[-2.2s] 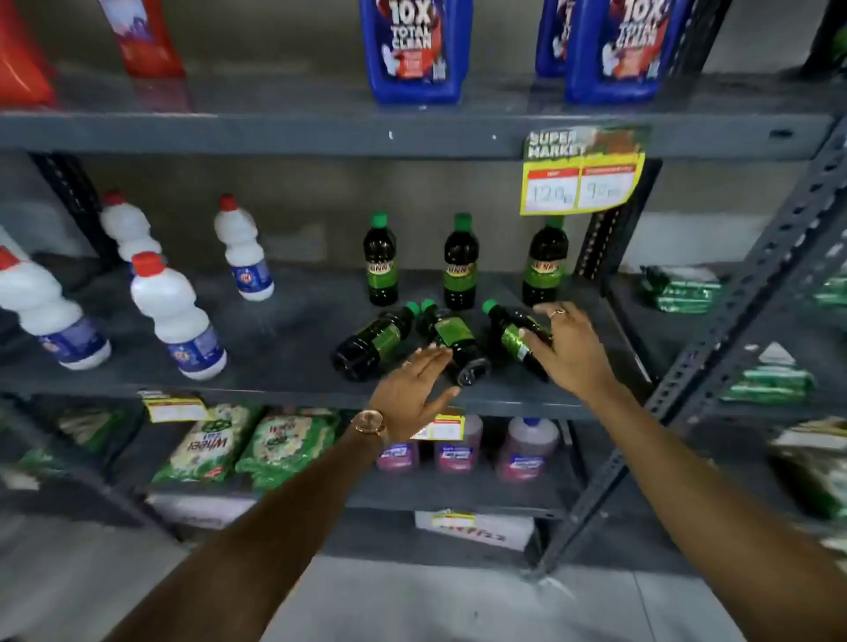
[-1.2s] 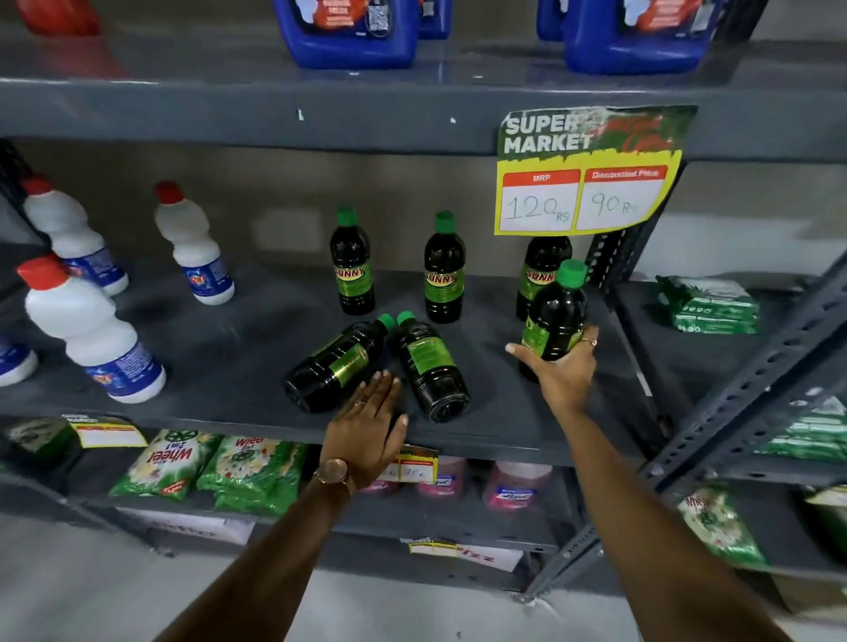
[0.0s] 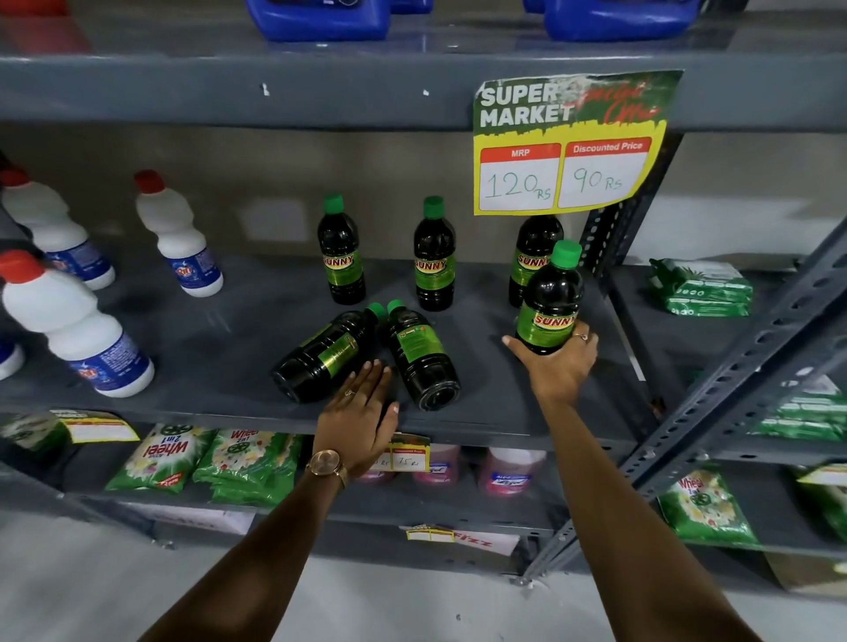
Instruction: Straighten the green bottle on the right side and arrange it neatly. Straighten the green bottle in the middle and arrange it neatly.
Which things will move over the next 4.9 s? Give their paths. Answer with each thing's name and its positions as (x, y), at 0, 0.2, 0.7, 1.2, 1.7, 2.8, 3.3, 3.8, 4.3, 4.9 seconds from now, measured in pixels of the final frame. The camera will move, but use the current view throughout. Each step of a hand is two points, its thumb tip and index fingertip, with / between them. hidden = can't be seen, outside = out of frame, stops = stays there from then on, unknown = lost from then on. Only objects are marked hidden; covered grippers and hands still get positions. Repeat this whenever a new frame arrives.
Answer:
dark bottle with green cap and label: (549, 302) (550, 305) (553, 325) (562, 371) stops
dark bottle with green cap and label: (421, 355) (421, 355) (421, 355) (421, 355) (421, 355) (448, 304) (444, 313) (437, 309) (433, 333) (437, 363)
left hand: (394, 402)/(384, 371) (394, 402)/(384, 371) (393, 402)/(385, 371) (393, 405)/(382, 374) (388, 456)/(379, 394) (271, 357)/(270, 326) (270, 357)/(270, 325) (270, 357)/(269, 327) (273, 359)/(268, 327) (278, 359)/(273, 327)
right hand: (505, 337)/(562, 324) (503, 338)/(563, 328) (512, 371)/(554, 343) (519, 433)/(558, 391) (524, 445)/(587, 405) (392, 327)/(455, 314) (398, 344)/(453, 325) (387, 345)/(447, 324) (394, 385)/(437, 350) (401, 428)/(441, 382)

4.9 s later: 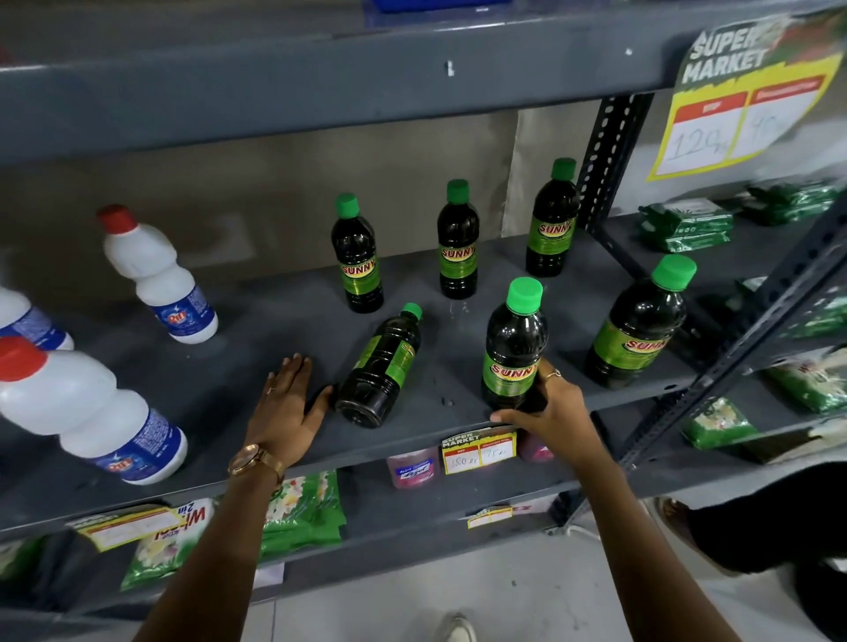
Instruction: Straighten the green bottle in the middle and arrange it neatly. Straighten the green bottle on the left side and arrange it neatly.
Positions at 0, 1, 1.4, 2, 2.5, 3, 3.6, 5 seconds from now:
dark bottle with green cap and label: (638, 326) (638, 326) (638, 326) (638, 326) (638, 326) (638, 326) (638, 326) (619, 327)
dark bottle with green cap and label: (381, 367) (374, 359) (369, 313) (366, 315) (369, 321) (379, 364) (378, 381) (366, 381)
left hand: (326, 388)/(305, 356) (320, 388)/(297, 368) (319, 388)/(298, 366) (316, 387)/(297, 364) (319, 386)/(298, 359) (319, 391)/(301, 362) (422, 428)/(372, 389) (518, 412)/(465, 395)
right hand: (491, 423)/(512, 366) (349, 356)/(380, 369) (333, 359)/(387, 303) (338, 369)/(370, 324) (360, 376)/(371, 337) (376, 429)/(383, 389) (475, 401)/(533, 369) (585, 375)/(619, 342)

